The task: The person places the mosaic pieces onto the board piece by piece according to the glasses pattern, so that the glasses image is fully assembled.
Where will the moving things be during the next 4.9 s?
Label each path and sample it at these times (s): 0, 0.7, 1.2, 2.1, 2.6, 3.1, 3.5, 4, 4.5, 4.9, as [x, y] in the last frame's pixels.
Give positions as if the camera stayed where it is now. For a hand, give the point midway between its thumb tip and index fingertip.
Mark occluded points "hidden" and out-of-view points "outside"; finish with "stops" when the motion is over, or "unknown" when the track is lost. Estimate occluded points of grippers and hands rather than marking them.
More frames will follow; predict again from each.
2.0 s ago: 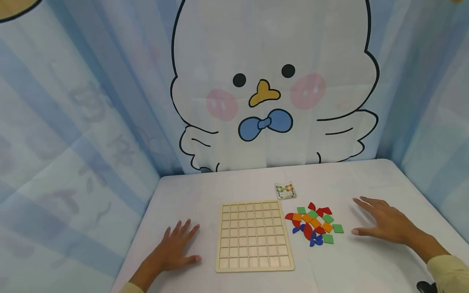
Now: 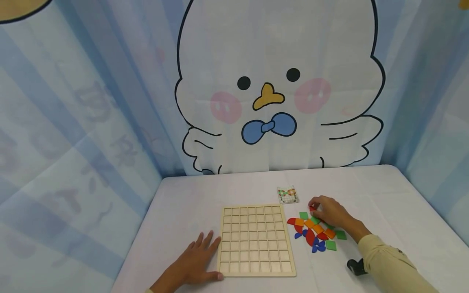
red quarter-circle mosaic piece: [312, 209] [310, 208] [300, 208] [283, 214] [280, 216] [278, 215] stops
right hand: [310, 211] [307, 210] [298, 209] [282, 214] [279, 216] stops

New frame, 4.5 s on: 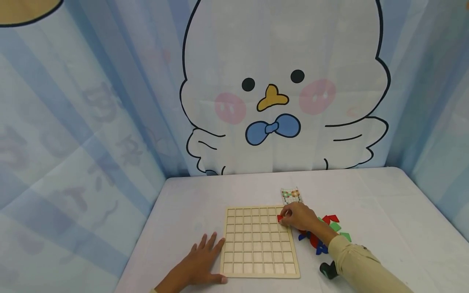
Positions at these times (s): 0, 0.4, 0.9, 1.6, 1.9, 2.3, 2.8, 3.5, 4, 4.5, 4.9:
orange square mosaic piece: [303, 223] [303, 223] [303, 223] [303, 223] [302, 223] [302, 223] [303, 223] [301, 223] [298, 221] [291, 220] [286, 220]
right hand: [281, 218] [281, 218] [284, 213] [302, 221] [301, 223] [301, 224] [301, 224] [300, 222] [296, 220] [290, 219] [286, 219]

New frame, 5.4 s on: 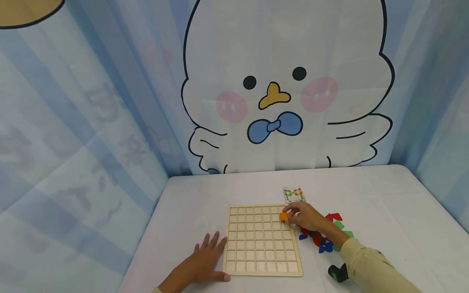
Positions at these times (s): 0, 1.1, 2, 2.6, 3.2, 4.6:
right hand: [284, 216] [277, 215] [276, 217] [276, 217] [292, 210] [294, 222]

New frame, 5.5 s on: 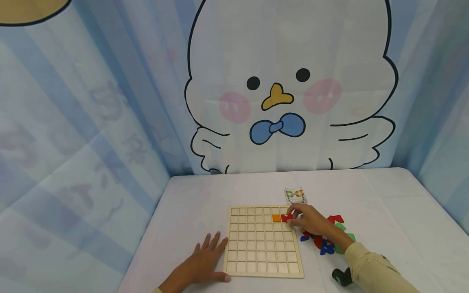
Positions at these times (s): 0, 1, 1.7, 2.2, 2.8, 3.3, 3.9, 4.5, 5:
red quarter-circle mosaic piece: [289, 217] [277, 218] [271, 218] stops
right hand: [287, 218] [277, 218] [271, 216] [268, 215] [270, 217] [270, 217] [282, 216] [307, 220] [315, 227]

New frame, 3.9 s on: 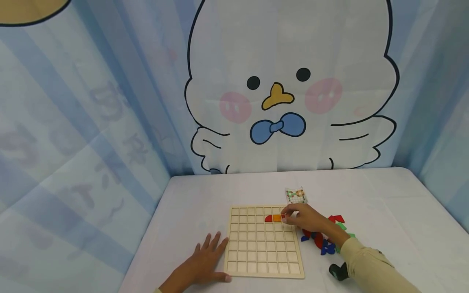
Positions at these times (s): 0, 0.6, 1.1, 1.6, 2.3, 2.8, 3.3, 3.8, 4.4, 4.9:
orange square mosaic piece: [319, 226] [319, 226] [319, 226] [318, 226] [318, 226] [319, 227] [314, 223] [305, 224] [291, 227] [282, 227]
right hand: [282, 216] [308, 220] [316, 227] [317, 226] [316, 228] [317, 228] [312, 225] [304, 223] [292, 226] [284, 226]

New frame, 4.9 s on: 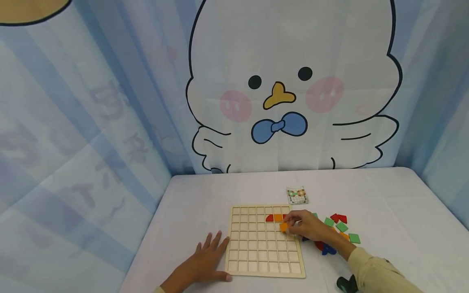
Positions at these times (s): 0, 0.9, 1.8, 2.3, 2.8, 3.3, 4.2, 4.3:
orange square mosaic piece: [284, 227] [274, 226] [270, 225] stops
right hand: [285, 226] [275, 225] [270, 225] [272, 226] [272, 226] [276, 223] [334, 214] [337, 215]

